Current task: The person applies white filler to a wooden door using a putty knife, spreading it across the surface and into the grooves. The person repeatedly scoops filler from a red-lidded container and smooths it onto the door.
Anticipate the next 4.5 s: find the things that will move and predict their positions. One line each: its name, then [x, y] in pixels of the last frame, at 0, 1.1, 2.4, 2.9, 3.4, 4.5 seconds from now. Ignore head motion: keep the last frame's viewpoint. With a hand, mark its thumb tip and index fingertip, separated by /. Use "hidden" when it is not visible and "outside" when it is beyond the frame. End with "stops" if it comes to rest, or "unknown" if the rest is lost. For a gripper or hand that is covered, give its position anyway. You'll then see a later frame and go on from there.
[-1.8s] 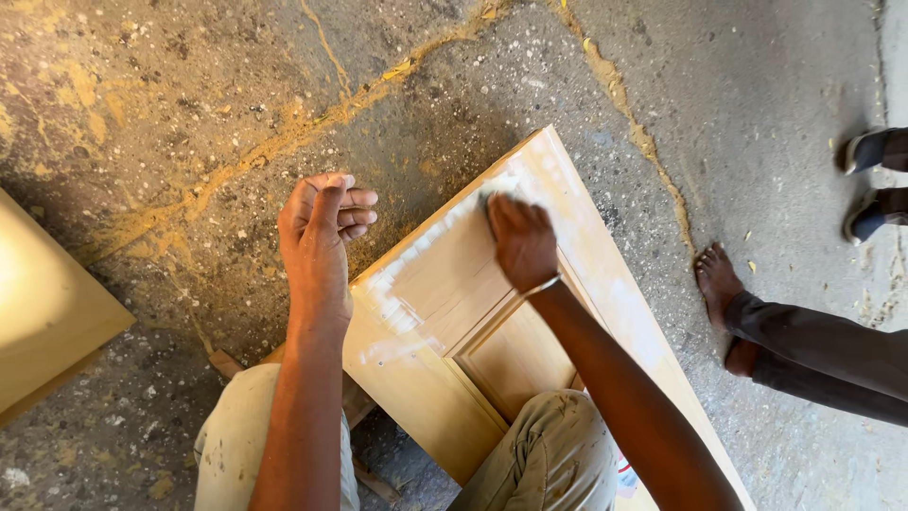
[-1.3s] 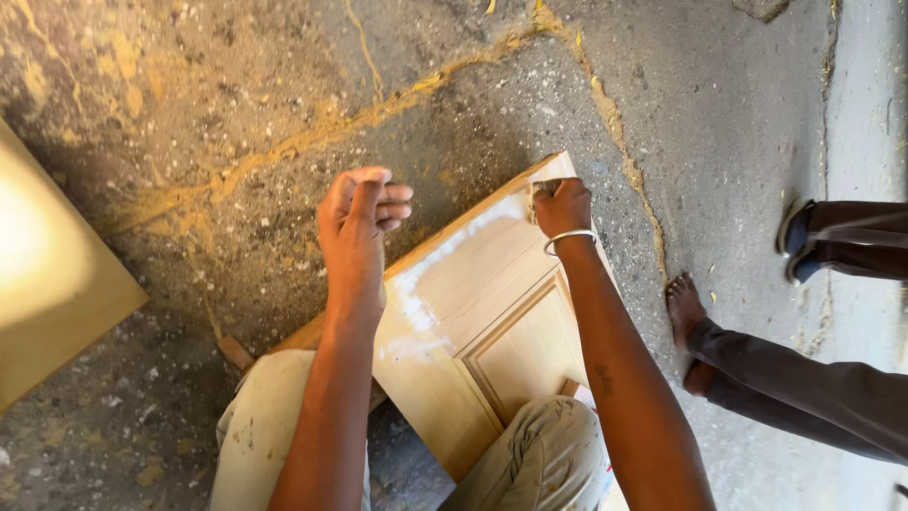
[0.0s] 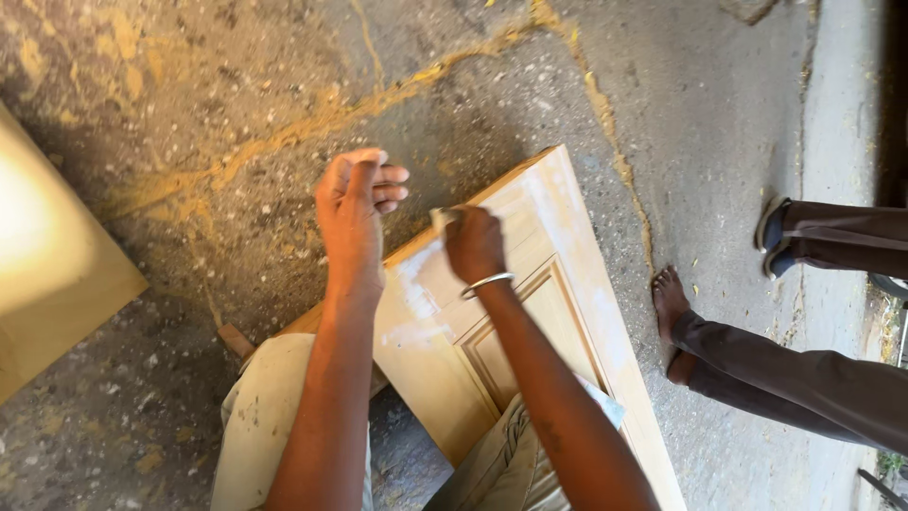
flat metal putty knife: [444, 219] [404, 262] [463, 304] [433, 297] [419, 271] [417, 340]
right hand: [453, 221]/[451, 217] [420, 272]/[410, 259] [465, 315]/[461, 298] [441, 295]/[433, 287] [424, 279]/[421, 270] [431, 346]/[418, 334]

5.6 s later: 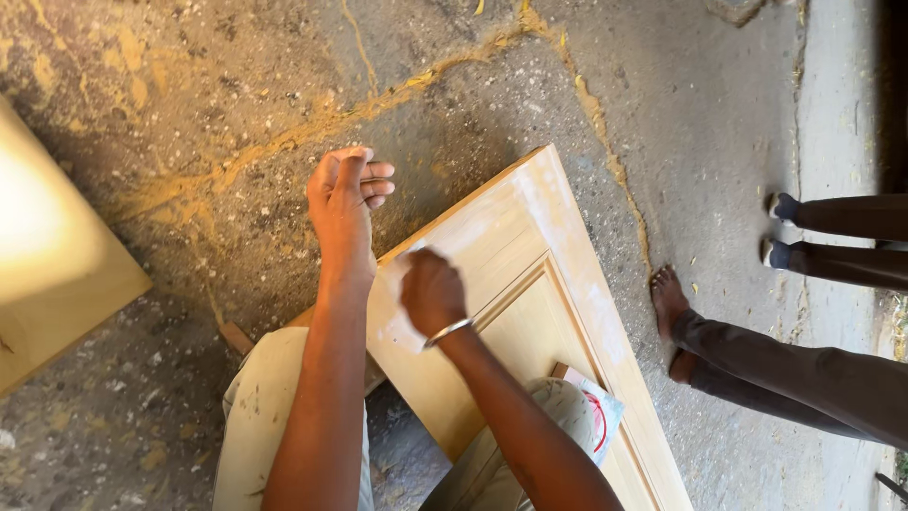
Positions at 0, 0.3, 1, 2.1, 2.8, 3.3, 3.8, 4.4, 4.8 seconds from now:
flat metal putty knife: [409, 258] [432, 247] [433, 252] [488, 218] [518, 194] [534, 167] [386, 263] [395, 281] [429, 332]
left hand: [354, 158]/[367, 161] [349, 156]/[365, 159] [353, 154]/[369, 158] [383, 156]/[393, 164] [391, 154]/[400, 162] [379, 154]/[387, 162] [350, 153]/[366, 156] [341, 152]/[357, 154] [344, 153]/[358, 157]
right hand: [413, 272]/[411, 262] [446, 259]/[428, 247] [458, 266]/[433, 250] [511, 226]/[486, 212] [535, 203]/[514, 194] [538, 175]/[535, 163] [387, 277]/[390, 264] [419, 303]/[390, 283] [456, 348]/[423, 328]

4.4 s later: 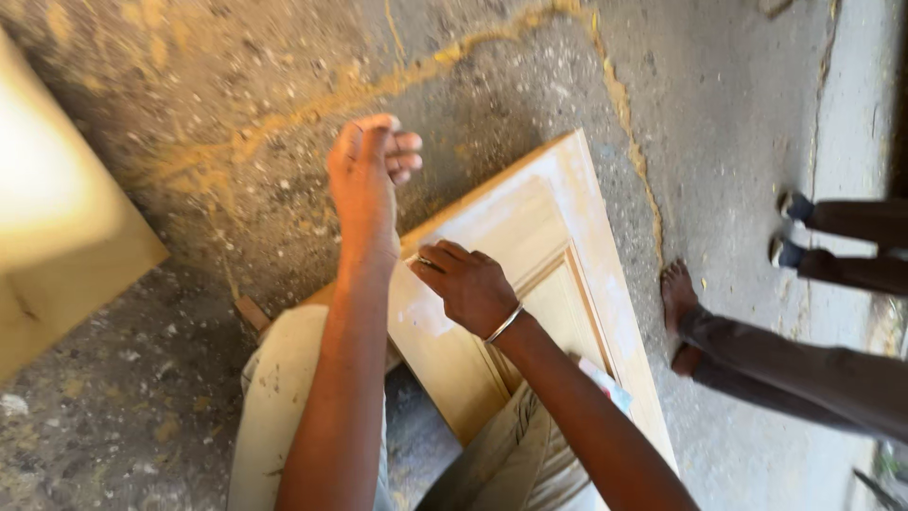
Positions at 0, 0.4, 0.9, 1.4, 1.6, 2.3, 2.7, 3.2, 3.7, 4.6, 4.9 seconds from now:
flat metal putty knife: [423, 263] [454, 318] [473, 315] [560, 309] [588, 318] [558, 305] [477, 258] [695, 461] [592, 424] [686, 453] [553, 324]
left hand: [380, 122]/[396, 125] [383, 123]/[397, 129] [406, 193]/[396, 179] [385, 216]/[381, 208] [398, 209]/[407, 201] [477, 324]/[517, 277] [455, 285]/[479, 239] [412, 237]/[433, 194] [425, 217]/[440, 182] [432, 216]/[446, 175] [417, 191]/[419, 150]
right hand: [446, 287]/[418, 264] [480, 336]/[447, 313] [497, 335]/[472, 315] [569, 333]/[563, 306] [590, 339]/[591, 313] [555, 318]/[555, 294] [456, 302]/[465, 278] [701, 482]/[693, 464] [595, 432]/[595, 417] [682, 457]/[687, 444] [559, 353]/[557, 342]

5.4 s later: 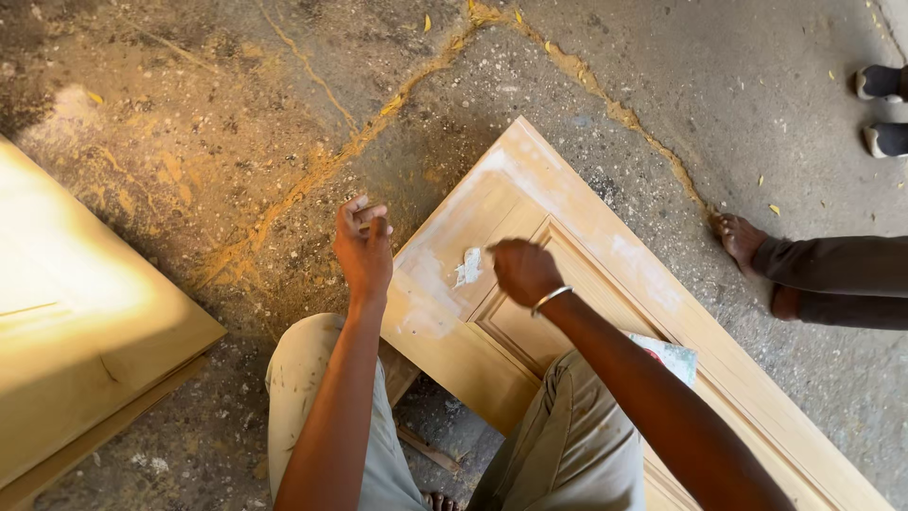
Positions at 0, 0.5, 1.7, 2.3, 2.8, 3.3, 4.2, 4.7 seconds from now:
flat metal putty knife: [492, 250] [446, 279] [478, 249] [490, 227] [519, 216] [533, 203] [499, 196] [502, 166]
left hand: [378, 219]/[365, 201] [378, 207]/[365, 193] [386, 213]/[372, 201] [391, 212]/[377, 200] [393, 216]/[381, 203] [402, 218]/[390, 205] [401, 214]/[390, 199] [388, 212]/[379, 202]
right hand: [498, 265]/[492, 258] [466, 281]/[450, 280] [492, 256]/[477, 249] [517, 231]/[491, 225] [526, 219]/[511, 217] [555, 205]/[531, 204] [513, 189]/[489, 188] [501, 174]/[505, 168]

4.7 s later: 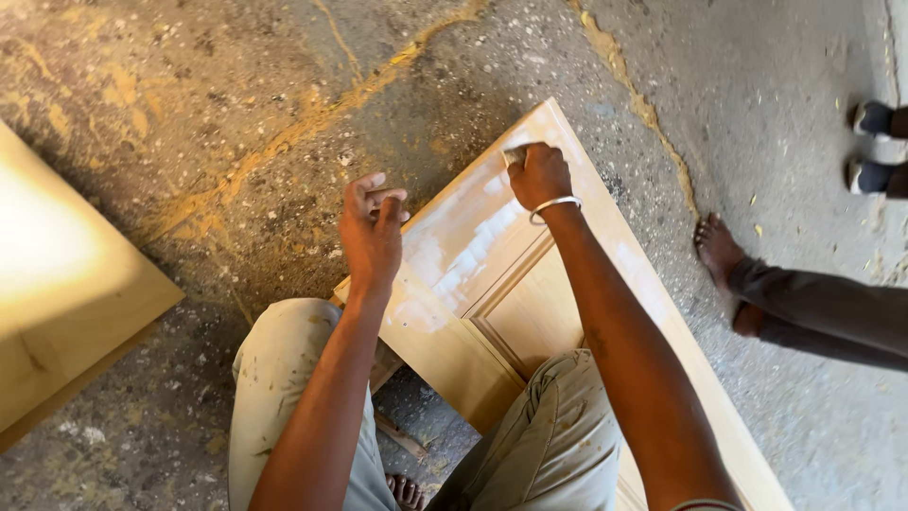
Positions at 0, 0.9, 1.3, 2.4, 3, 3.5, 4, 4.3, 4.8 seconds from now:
flat metal putty knife: [515, 156] [491, 244] [480, 293] [461, 277] [471, 295] [486, 277] [516, 252] [528, 253] [549, 212]
left hand: [393, 196]/[381, 181] [376, 181]/[366, 166] [376, 180]/[367, 164] [381, 184]/[371, 169] [378, 186]/[367, 172] [385, 191]/[374, 179] [395, 193]/[384, 180] stops
right hand: [514, 166]/[517, 159] [494, 254]/[477, 238] [501, 294]/[479, 284] [472, 287]/[453, 273] [488, 314]/[465, 296] [500, 297]/[485, 287] [523, 267]/[512, 260] [536, 252]/[522, 245] [564, 217]/[546, 212]

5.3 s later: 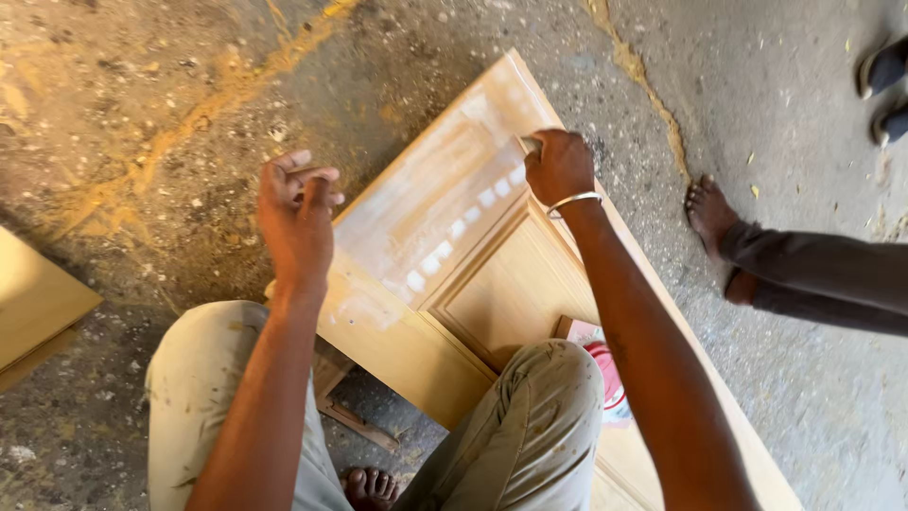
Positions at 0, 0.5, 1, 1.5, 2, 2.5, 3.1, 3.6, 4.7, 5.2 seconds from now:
flat metal putty knife: [531, 145] [411, 254] [517, 230] [526, 207] [549, 175] [539, 179] [483, 234] [432, 267] [415, 249] [402, 272]
right hand: [536, 151]/[535, 136] [414, 266]/[409, 254] [515, 235]/[509, 217] [542, 231]/[519, 213] [554, 185]/[544, 172] [542, 186]/[544, 173] [491, 233]/[488, 219] [444, 272]/[441, 264] [438, 254]/[412, 245] [416, 299]/[398, 285]

